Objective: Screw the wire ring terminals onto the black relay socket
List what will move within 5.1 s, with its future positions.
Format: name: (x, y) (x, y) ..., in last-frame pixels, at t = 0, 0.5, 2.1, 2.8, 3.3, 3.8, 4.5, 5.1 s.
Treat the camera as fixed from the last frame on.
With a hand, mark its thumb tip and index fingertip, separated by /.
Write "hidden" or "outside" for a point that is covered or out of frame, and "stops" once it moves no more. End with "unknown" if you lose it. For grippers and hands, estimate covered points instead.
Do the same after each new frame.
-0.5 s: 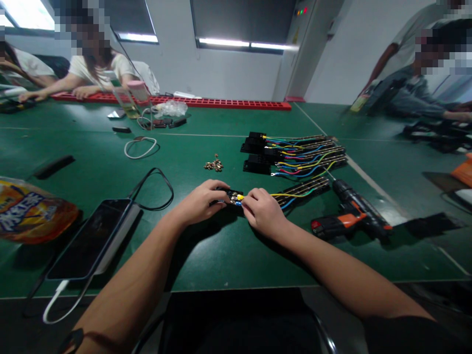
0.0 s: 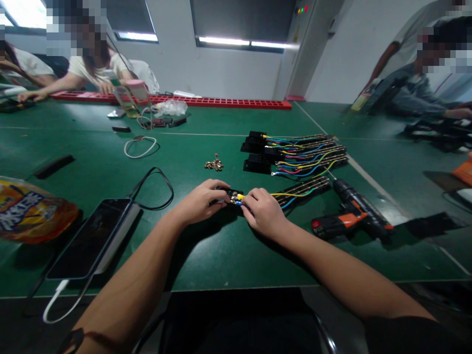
black and orange cordless drill: (354, 215) (354, 215) (353, 216) (358, 213) (361, 212) (362, 208) (423, 181) (395, 126)
right hand: (244, 206)/(244, 204) (244, 207)/(244, 204) (313, 233)/(333, 211) unknown

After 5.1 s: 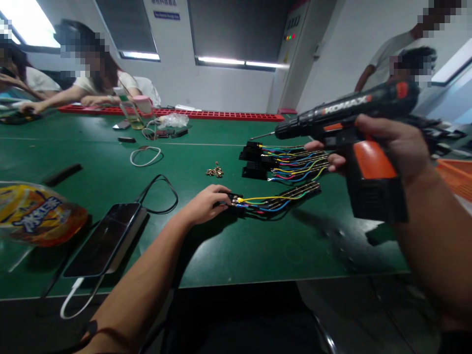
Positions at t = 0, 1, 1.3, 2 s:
black and orange cordless drill: (358, 140) (297, 174) (293, 172) (285, 169)
right hand: (361, 120)/(319, 128) (269, 169)/(267, 175) unknown

